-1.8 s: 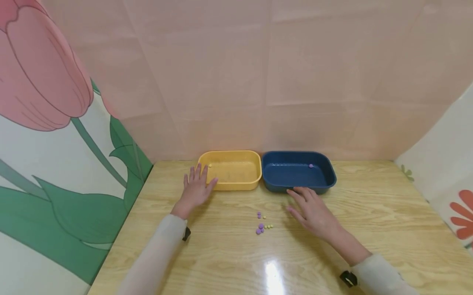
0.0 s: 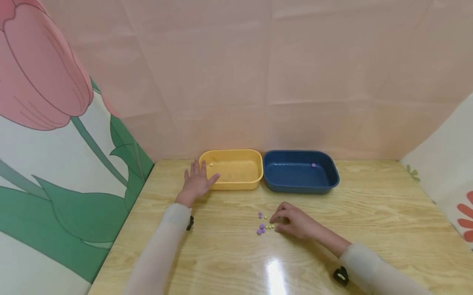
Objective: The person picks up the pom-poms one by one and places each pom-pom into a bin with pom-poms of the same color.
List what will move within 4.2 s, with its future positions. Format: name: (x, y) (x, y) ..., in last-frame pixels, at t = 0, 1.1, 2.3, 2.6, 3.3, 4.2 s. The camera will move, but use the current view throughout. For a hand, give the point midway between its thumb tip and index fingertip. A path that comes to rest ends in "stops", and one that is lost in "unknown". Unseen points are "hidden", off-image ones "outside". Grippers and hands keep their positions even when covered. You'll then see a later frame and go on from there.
small yellow pom-pom: (273, 227) (275, 219) (262, 192) (258, 183) (251, 169) (244, 160)
right hand: (282, 227) (286, 220) (271, 193) (267, 184) (260, 170) (254, 161)

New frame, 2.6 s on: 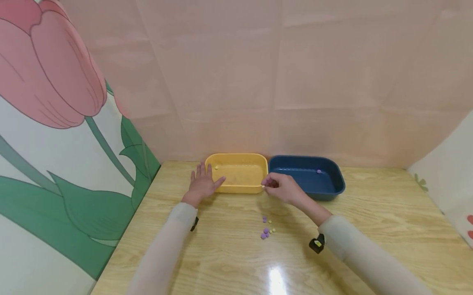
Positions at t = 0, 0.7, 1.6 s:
small yellow pom-pom: (263, 186) (256, 173) (250, 163)
right hand: (272, 188) (265, 173) (259, 164)

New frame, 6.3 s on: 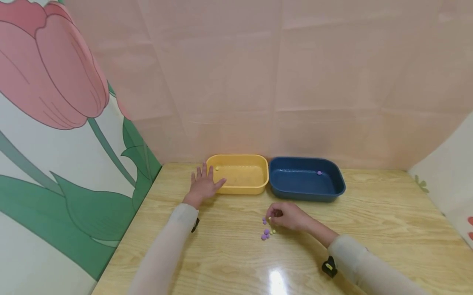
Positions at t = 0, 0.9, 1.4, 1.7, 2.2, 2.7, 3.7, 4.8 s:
small yellow pom-pom: (270, 219) (262, 200) (258, 191) (255, 187) (250, 180) (247, 173) (247, 165) (232, 170)
right hand: (278, 219) (271, 201) (267, 192) (263, 188) (258, 181) (256, 173) (256, 165) (257, 163)

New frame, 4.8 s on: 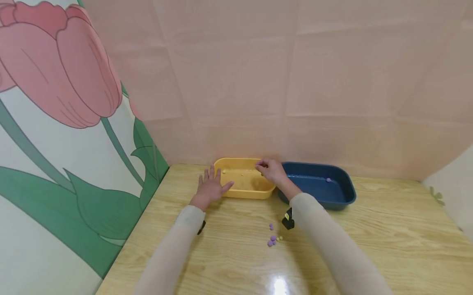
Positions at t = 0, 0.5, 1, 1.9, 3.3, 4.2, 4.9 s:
right hand: (265, 167) (268, 171) (273, 179) (287, 209) (293, 236) (292, 240) (291, 241)

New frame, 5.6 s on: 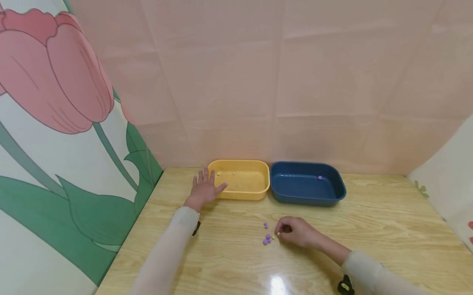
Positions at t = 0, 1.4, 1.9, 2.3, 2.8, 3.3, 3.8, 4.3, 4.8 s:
small yellow pom-pom: (278, 234) (267, 210) (261, 201) (257, 193) (253, 185) (250, 178) (250, 173) (252, 169) (256, 183)
right hand: (287, 236) (277, 211) (270, 202) (266, 195) (261, 186) (259, 178) (258, 174) (260, 171) (262, 165)

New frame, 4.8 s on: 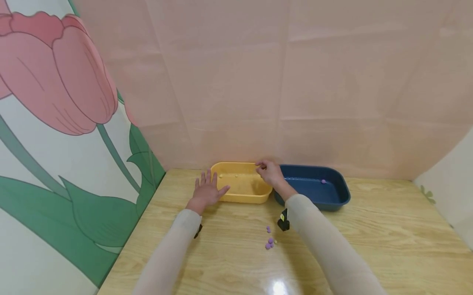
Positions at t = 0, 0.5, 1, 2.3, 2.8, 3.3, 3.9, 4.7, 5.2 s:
small yellow pom-pom: (276, 242) (276, 242) (276, 242) (276, 242) (276, 242) (276, 242) (276, 242) (277, 238) (274, 230)
right hand: (265, 167) (268, 166) (272, 170) (282, 211) (283, 227) (285, 239) (284, 243) (285, 239) (285, 232)

